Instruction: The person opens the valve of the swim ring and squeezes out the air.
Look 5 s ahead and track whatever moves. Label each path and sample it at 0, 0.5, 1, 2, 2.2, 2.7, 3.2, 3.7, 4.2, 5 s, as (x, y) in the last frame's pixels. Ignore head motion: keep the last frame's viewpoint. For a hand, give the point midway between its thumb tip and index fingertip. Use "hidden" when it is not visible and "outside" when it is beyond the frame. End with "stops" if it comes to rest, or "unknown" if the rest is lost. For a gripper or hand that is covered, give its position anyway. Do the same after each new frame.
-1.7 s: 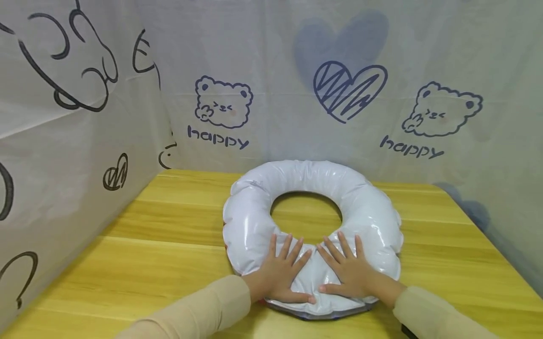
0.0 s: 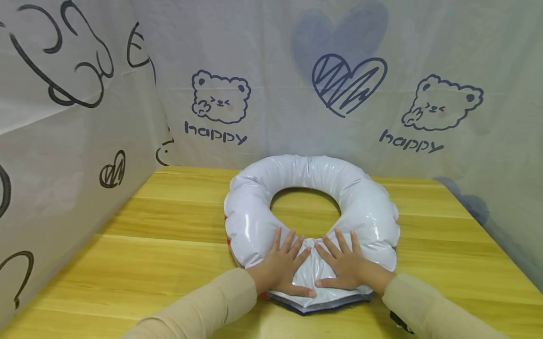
white inflatable swim ring: (312, 234) (312, 233) (311, 236) (309, 233) (308, 232) (308, 229) (307, 228) stops
right hand: (312, 258) (313, 257) (320, 248) (341, 221) unknown

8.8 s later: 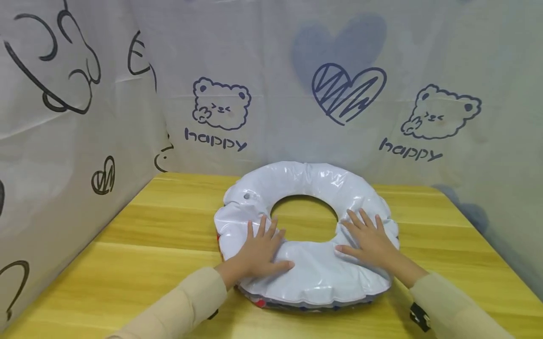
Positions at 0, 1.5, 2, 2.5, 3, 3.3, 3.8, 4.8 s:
left hand: (286, 241) (304, 266) unknown
right hand: (333, 231) (309, 261) (308, 262) (308, 263) (317, 253) (335, 239) (331, 238) (325, 241)

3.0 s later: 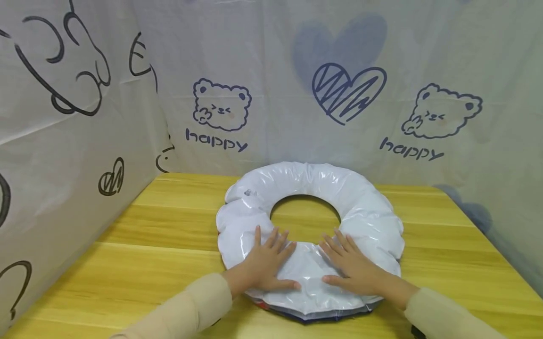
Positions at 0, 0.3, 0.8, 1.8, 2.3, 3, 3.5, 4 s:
left hand: (295, 258) (284, 248) (291, 250) stops
right hand: (318, 254) (336, 239) (332, 238) (325, 241) (324, 243) (325, 243) (321, 240) (307, 263)

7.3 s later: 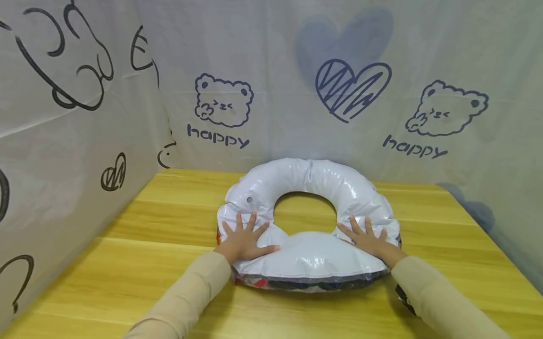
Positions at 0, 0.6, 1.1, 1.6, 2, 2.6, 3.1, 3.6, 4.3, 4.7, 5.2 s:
white inflatable swim ring: (309, 227) (309, 225) (308, 227) (308, 230) (308, 235) (310, 239) (311, 239) (311, 240) (309, 241) (304, 241) (299, 238)
left hand: (271, 231) (272, 230) (270, 231) (288, 237) unknown
right hand: (334, 229) (335, 229) (337, 228) (328, 231) (312, 250) (308, 260) (307, 263) (308, 263) (288, 274) (291, 275) (306, 268)

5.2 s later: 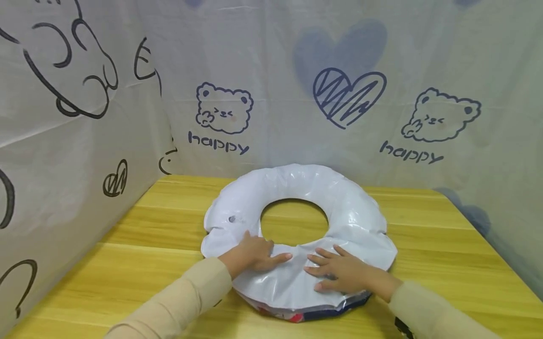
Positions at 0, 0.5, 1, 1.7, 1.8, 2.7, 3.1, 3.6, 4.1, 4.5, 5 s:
left hand: (277, 249) (290, 261) (310, 263) (247, 204) (242, 207) (256, 231) (259, 237) (261, 239) (268, 243) (276, 249) (298, 259)
right hand: (305, 272) (316, 256) (329, 244) (328, 242) (319, 249) (303, 259) (301, 261) (305, 258) (324, 256) (338, 254) (317, 252)

